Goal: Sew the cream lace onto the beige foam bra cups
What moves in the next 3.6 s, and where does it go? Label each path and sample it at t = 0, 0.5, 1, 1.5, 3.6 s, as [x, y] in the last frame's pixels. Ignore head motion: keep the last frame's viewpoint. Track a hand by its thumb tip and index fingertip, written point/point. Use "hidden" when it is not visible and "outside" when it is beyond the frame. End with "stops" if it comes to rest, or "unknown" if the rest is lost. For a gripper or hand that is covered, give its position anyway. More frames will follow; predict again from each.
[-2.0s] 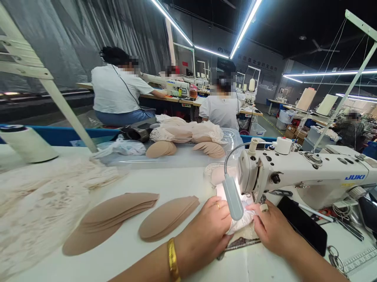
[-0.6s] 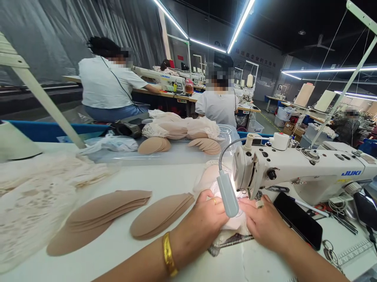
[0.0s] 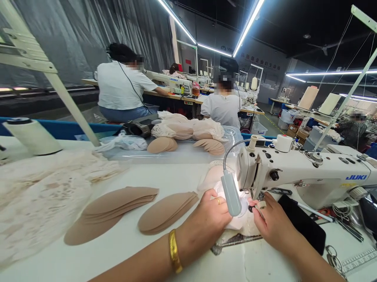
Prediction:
lace-covered beige bra cup: [231, 210] [231, 209] [228, 209] [217, 175] [213, 223]
left hand: [225, 213]/[232, 218] [224, 223]/[231, 231] [227, 216]/[231, 227] [202, 183]/[207, 187] outside
right hand: [257, 210]/[247, 209] [255, 218]/[246, 220] [249, 223]/[243, 229] [249, 223]/[248, 229] [235, 238]/[217, 234]

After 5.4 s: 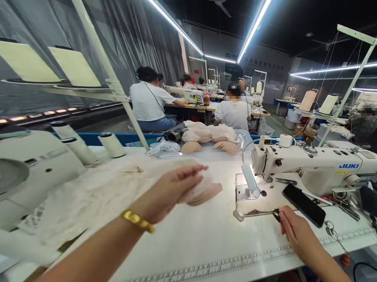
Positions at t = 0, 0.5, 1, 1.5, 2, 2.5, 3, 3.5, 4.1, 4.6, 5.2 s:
cream lace piece: hidden [225, 251] [221, 221] [231, 220] [228, 236] [224, 244] [226, 246] [226, 247] [228, 257] [227, 195] [222, 197]
beige foam bra cup: hidden hidden hidden hidden hidden hidden [177, 187] [188, 179] [216, 260] [224, 198] [243, 209]
red-handled thread snips: [279, 215] [232, 227] [263, 221] [292, 216] stops
right hand: [280, 215]/[279, 225] [239, 226]/[240, 234] [272, 218]/[268, 208] [247, 218]/[248, 221] [242, 216]/[246, 225] [240, 214]/[243, 223] [239, 209]/[244, 220] [243, 207]/[243, 216] [235, 243]/[232, 245] [249, 207]/[238, 213] [257, 207]/[249, 213]

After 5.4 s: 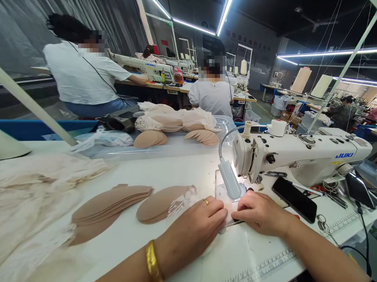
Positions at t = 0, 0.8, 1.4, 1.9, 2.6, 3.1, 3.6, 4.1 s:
cream lace piece: [197, 205] [202, 198] [207, 192] [208, 190] [207, 255] [222, 261] [225, 274] [228, 270]
beige foam bra cup: [228, 215] [229, 210] [229, 204] [227, 196] [217, 257] [227, 263] [232, 280] [232, 269]
left hand: [221, 217]/[224, 225] [227, 207]/[235, 209] [229, 200]/[232, 206] [229, 195]/[231, 198] [205, 257]/[211, 240] [204, 239]/[212, 235] [222, 263]/[227, 224] [217, 244]/[228, 231]
right hand: [243, 213]/[235, 222] [244, 208]/[237, 211] [246, 202]/[243, 208] [247, 200]/[240, 202] [221, 273]/[225, 230] outside/[243, 242] [252, 251]/[244, 229] [246, 262]/[248, 223]

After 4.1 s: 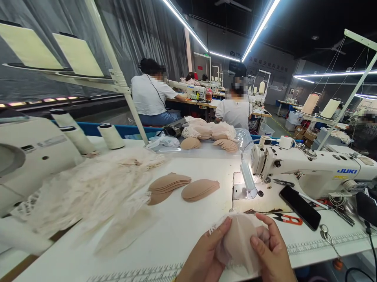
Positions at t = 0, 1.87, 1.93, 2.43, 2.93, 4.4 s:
cream lace piece: [240, 240] [247, 226] [247, 225] [248, 223] [248, 212] [250, 201]
beige foam bra cup: [243, 240] [246, 208] [247, 208] [248, 207] [247, 203] [247, 196]
left hand: [235, 216]/[242, 214] [230, 220]/[231, 225] [230, 219]/[231, 224] [235, 214]/[235, 222] [229, 206]/[236, 211] [239, 198]/[250, 199]
right hand: [253, 237]/[256, 216] [258, 202]/[250, 208] [258, 201]/[250, 207] [257, 200]/[249, 204] [258, 200]/[250, 204] [264, 197]/[256, 196]

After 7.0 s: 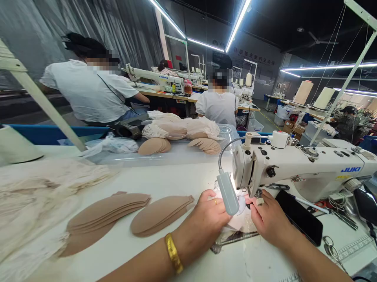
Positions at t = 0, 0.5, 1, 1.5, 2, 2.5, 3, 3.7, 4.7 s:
cream lace piece: [236, 213] [231, 207] [225, 200] [221, 193] stops
beige foam bra cup: [233, 208] [230, 204] [223, 196] [224, 191] stops
cream lace piece: [44, 259] [44, 259] [44, 259] [44, 259] outside outside outside outside outside
left hand: [220, 212]/[234, 218] [223, 226]/[229, 238] [224, 208]/[231, 217] [234, 276]/[231, 269] outside outside outside/[161, 269] [161, 262]/outside [188, 272]/[193, 257]
right hand: [254, 205]/[245, 206] [251, 224]/[244, 232] [252, 219]/[241, 220] [254, 217]/[242, 220] [245, 246]/[230, 251] outside outside [201, 248]/[207, 261] [197, 269]/[207, 267]

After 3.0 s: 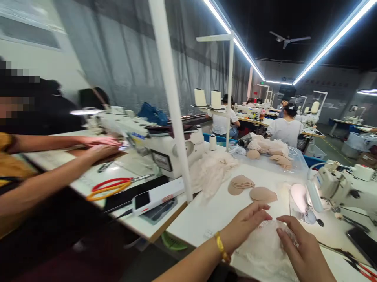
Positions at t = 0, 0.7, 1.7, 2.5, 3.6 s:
cream lace piece: [263, 247] [275, 235] [289, 240] [290, 211] [284, 205]
beige foam bra cup: hidden hidden [284, 237] [288, 215] [299, 221]
left hand: [266, 217]/[272, 213] [272, 210]/[260, 225] [285, 223]/[283, 219] [280, 213]/[289, 223] [298, 218]/[301, 226]
right hand: [278, 228]/[274, 223] [292, 215]/[290, 229] [290, 224]/[291, 231] [299, 225]/[297, 231] [312, 227]/[306, 233]

